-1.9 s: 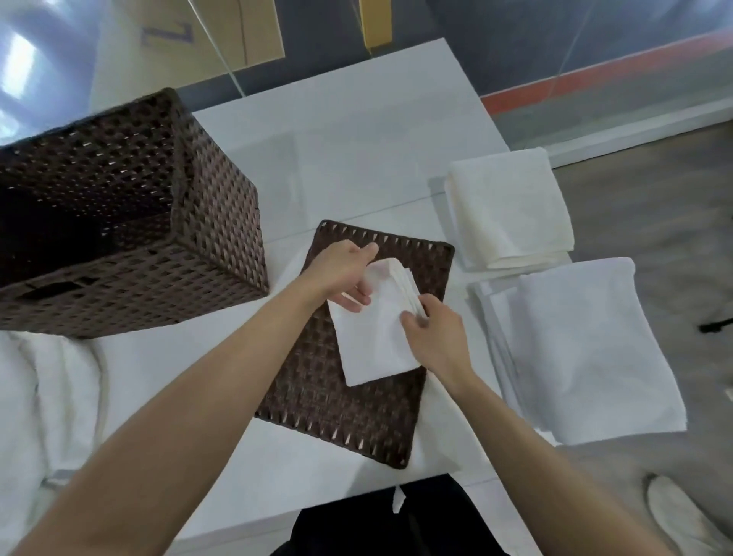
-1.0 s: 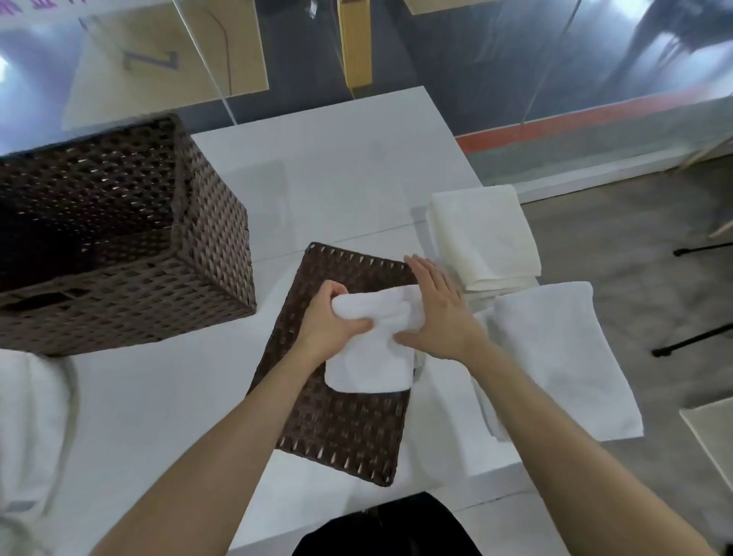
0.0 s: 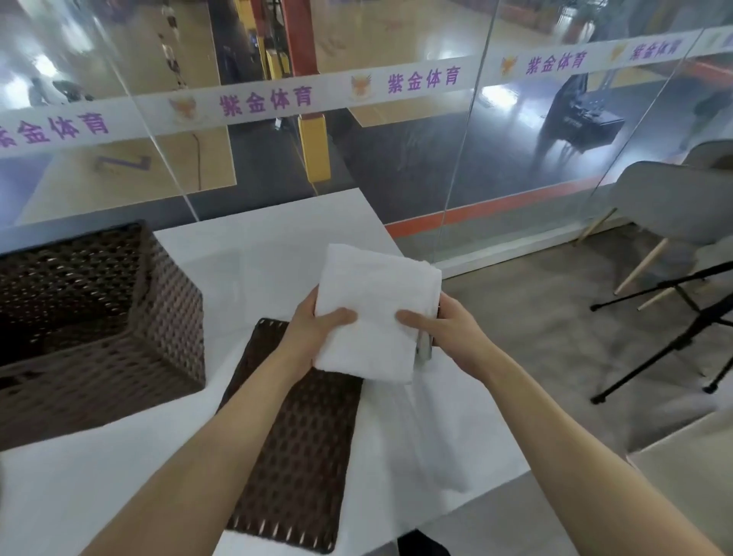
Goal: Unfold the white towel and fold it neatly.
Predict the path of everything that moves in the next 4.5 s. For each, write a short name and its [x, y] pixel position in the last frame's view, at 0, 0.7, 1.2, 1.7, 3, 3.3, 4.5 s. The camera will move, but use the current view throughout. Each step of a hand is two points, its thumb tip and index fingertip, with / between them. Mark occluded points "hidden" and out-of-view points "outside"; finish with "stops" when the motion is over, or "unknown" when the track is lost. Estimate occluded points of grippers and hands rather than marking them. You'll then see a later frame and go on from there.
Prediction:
small white towel: [376, 313] [406, 297] stops
brown woven basket lid: [292, 433] [292, 433] [292, 433] [293, 417] [278, 339] stops
left hand: [359, 312]/[347, 289] [405, 308]/[372, 290] [372, 303]/[365, 286] [302, 433]/[293, 368] [76, 456]/[70, 437] outside outside
right hand: [401, 309]/[402, 293] [429, 291]/[436, 274] [413, 290]/[413, 281] [328, 385]/[326, 373] [123, 394]/[126, 384] [55, 486]/[72, 469] outside

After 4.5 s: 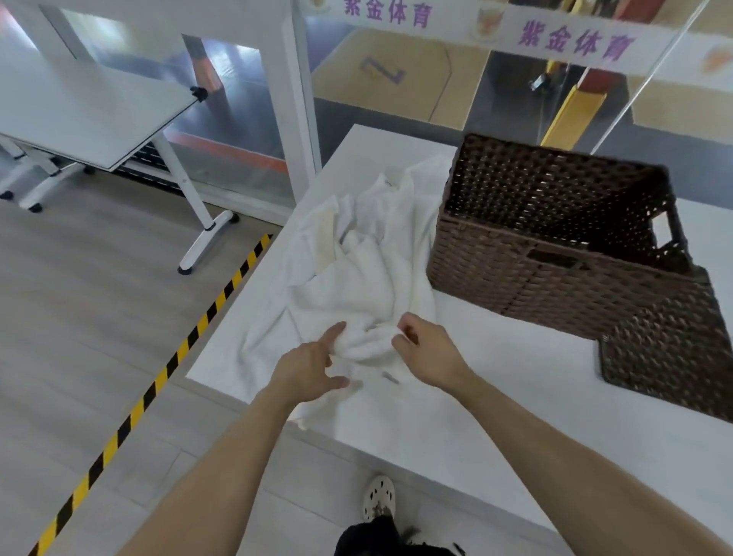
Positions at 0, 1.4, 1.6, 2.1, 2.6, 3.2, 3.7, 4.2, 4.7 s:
cream-white towel: [349, 292] outside outside [728, 392] outside [667, 393] [664, 472] [661, 425] [630, 425]
left hand: [351, 378]/[343, 323] outside outside outside outside [598, 460]/[602, 465] [625, 499]/[610, 488] [662, 341]/[657, 329] [578, 437]/[560, 434]
right hand: [399, 337]/[409, 345] outside outside outside outside outside outside outside outside

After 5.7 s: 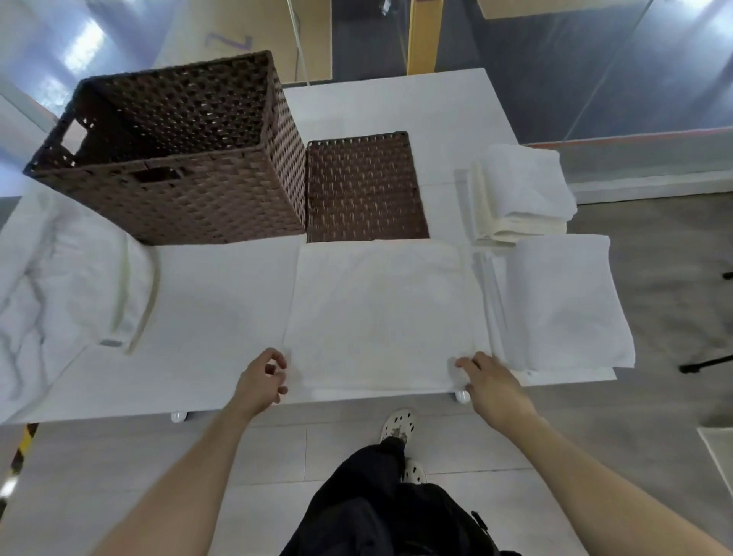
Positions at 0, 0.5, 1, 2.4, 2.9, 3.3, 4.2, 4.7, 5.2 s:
cream-white towel: [384, 315] [370, 321] [358, 235] [326, 297] [298, 279] [301, 274] [412, 248] [416, 269] [412, 266]
left hand: [275, 373]/[281, 372] [266, 385]/[273, 381] [288, 254]/[283, 255] [255, 363]/[273, 333] [299, 305]/[291, 280] [280, 304]/[266, 299] [387, 291]/[381, 298] [375, 316]/[349, 323] [405, 306]/[395, 310]
right hand: [478, 397]/[466, 371] [475, 357]/[473, 357] [457, 256]/[458, 252] [414, 359]/[414, 324] [357, 309]/[362, 277] [363, 322]/[371, 288] [415, 280]/[423, 311] [434, 309]/[448, 320] [410, 357]/[422, 317]

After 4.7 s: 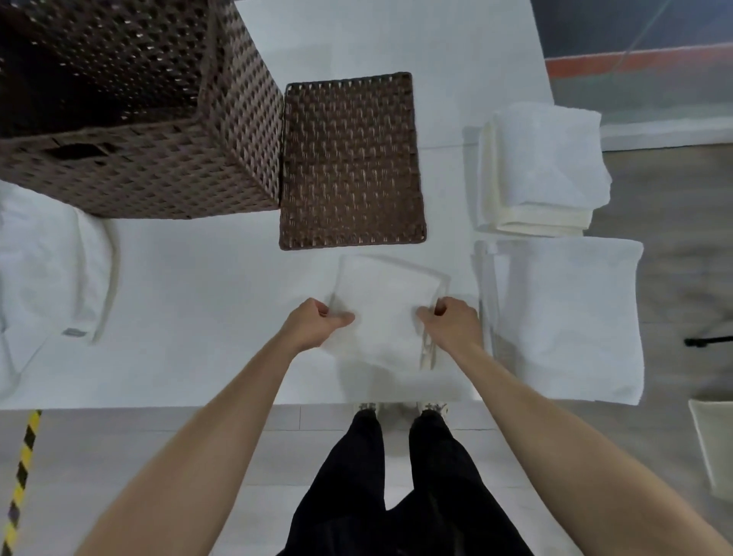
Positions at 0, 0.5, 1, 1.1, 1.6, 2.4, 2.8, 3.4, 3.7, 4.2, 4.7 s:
small white towel: [552, 156] [552, 156] [552, 156] [552, 156] [552, 156] [551, 171] [633, 135] outside outside [556, 149] [557, 154]
cream-white towel: [386, 312] [375, 320] [353, 331] [374, 318] outside outside hidden outside outside stops
left hand: [354, 316]/[328, 318] [386, 312]/[378, 309] [361, 325]/[380, 273] [369, 297]/[382, 268] [441, 151]/[432, 162] [438, 103]/[413, 96] [489, 46]/[468, 40] [512, 123]/[488, 144] [509, 116]/[481, 115] [529, 109]/[500, 122] [535, 134]/[525, 148]
right hand: [423, 308]/[437, 323] [388, 369]/[406, 324] [441, 287]/[436, 274] [461, 268]/[457, 260] [540, 184]/[538, 207] [529, 159]/[522, 141] [628, 106]/[646, 74] outside outside [583, 103]/[580, 114] [602, 147]/[610, 166]

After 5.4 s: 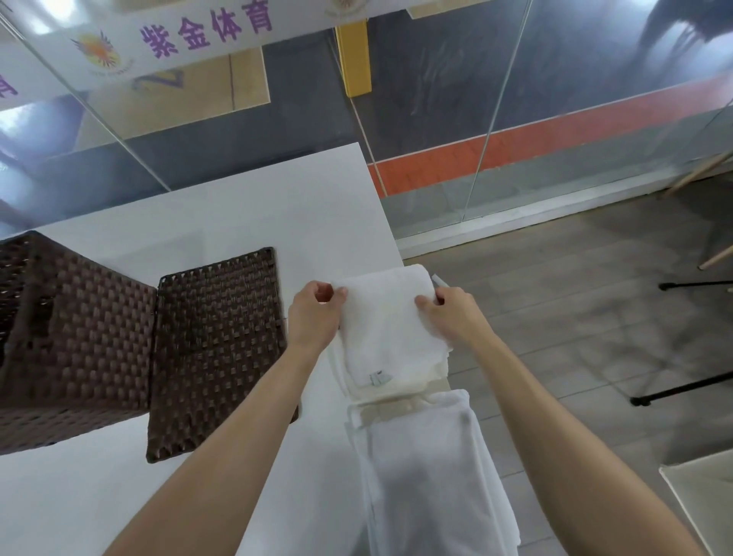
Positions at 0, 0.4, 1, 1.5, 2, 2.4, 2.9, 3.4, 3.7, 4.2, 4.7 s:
small white towel: [387, 324] [389, 326] [401, 318] stops
cream-white towel with label: outside outside outside outside outside outside outside outside outside [146, 443] outside
left hand: [345, 288]/[337, 294] [357, 312]/[349, 277] [270, 366]/[268, 340] outside outside outside outside outside outside outside unknown
right hand: [424, 300]/[443, 314] [423, 313]/[441, 288] [342, 359]/[341, 336] [59, 505]/[72, 480] outside outside outside outside outside [191, 334]/[219, 344] unknown

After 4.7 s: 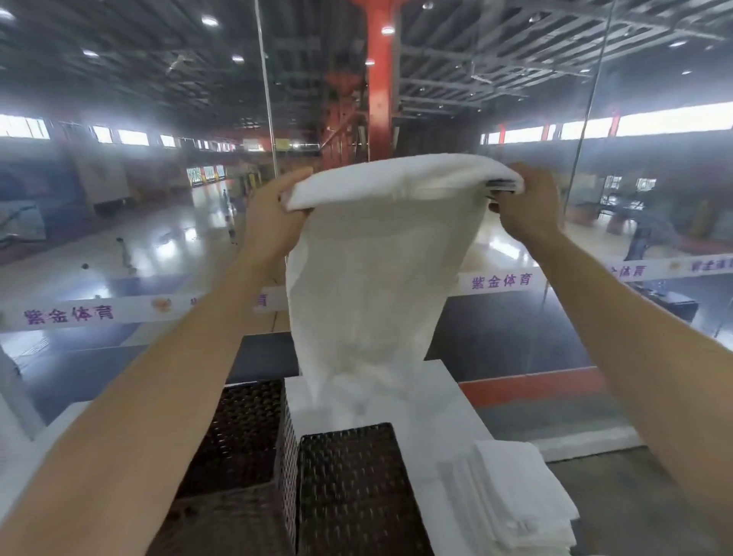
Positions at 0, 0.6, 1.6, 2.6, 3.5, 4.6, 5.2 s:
cream-white towel with label: [378, 269] [398, 544] outside outside [406, 483] outside outside
left hand: [309, 206]/[309, 176] outside outside outside [277, 402]/[275, 408] outside outside
right hand: [504, 198]/[490, 185] outside outside outside [547, 427]/[555, 439] outside outside

